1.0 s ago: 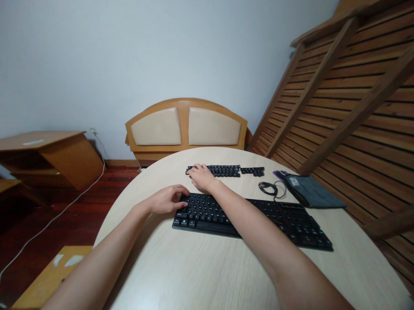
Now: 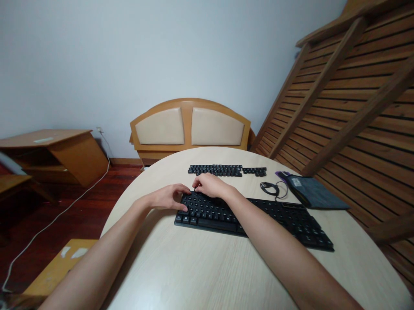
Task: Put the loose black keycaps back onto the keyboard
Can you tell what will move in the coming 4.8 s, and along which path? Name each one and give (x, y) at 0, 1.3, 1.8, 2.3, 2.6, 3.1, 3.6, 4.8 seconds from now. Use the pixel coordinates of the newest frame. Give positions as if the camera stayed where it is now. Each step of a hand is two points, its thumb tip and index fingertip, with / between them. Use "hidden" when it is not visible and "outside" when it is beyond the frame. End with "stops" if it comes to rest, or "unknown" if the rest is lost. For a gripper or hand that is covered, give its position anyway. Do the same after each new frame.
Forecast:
black keycap: (195, 189) (188, 206) (190, 205) (191, 206) (190, 206) (191, 207) (192, 211) (192, 211)
right hand: (197, 189)/(193, 187) (192, 206)/(187, 205) (192, 206)/(188, 204) (189, 209)/(189, 203) (190, 208)/(188, 204) (190, 206)/(189, 204) (192, 200)/(190, 199) (195, 175)/(195, 174)

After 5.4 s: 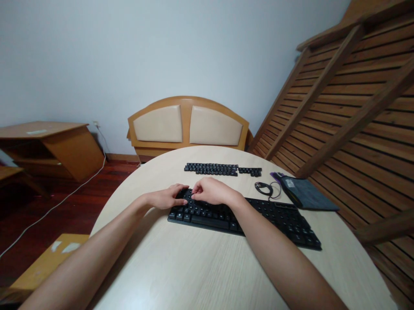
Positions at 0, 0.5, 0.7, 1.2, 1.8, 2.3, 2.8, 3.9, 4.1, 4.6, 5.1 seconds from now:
black keycap: (193, 195) (192, 200) (190, 202) (190, 206) (192, 204) (193, 204) (192, 203) (192, 204) (192, 205) stops
right hand: (193, 198)/(192, 198) (193, 202)/(190, 202) (192, 205)/(190, 204) (191, 206)/(191, 206) (193, 202)/(192, 204) (193, 203)/(192, 204) (193, 202)/(192, 206) (192, 202)/(191, 205) (192, 202)/(191, 205) (191, 206)/(191, 206) (190, 207)/(191, 206)

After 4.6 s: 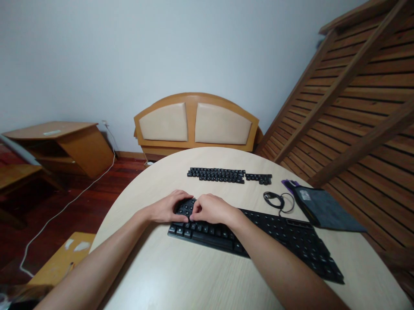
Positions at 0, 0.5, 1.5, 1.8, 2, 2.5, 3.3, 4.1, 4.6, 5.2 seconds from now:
black keycap: (201, 178) (201, 178) (201, 178) (201, 178) (201, 178) (201, 178) (201, 178) (198, 197) (200, 216) (200, 218)
left hand: (188, 222)/(194, 198) (187, 222)/(194, 197) (188, 222)/(195, 198) (189, 222)/(195, 198) (189, 222)/(195, 198) (188, 221)/(194, 198) (189, 221)/(195, 198) (185, 211)/(194, 198) stops
right hand: (193, 219)/(193, 218) (192, 220)/(193, 218) (192, 219)/(194, 217) (192, 219)/(194, 217) (192, 219)/(194, 217) (193, 220)/(195, 217) (204, 180)/(203, 175) (198, 201)/(197, 198) (201, 221)/(199, 216) (201, 222)/(198, 216)

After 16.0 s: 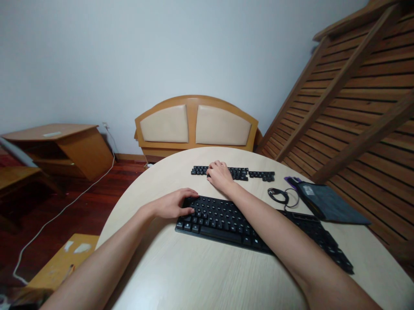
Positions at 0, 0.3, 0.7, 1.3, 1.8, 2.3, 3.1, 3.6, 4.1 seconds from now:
black keycap: (208, 177) (208, 178) (212, 197) (213, 212) (211, 214) (213, 214) (215, 212) (218, 210) (215, 212)
right hand: (208, 177)/(208, 175) (207, 178)/(207, 178) (211, 199)/(209, 197) (213, 215)/(211, 213) (211, 217)/(208, 216) (214, 216)/(211, 214) (215, 214)/(211, 211) (218, 213)/(215, 210) (215, 215)/(211, 211)

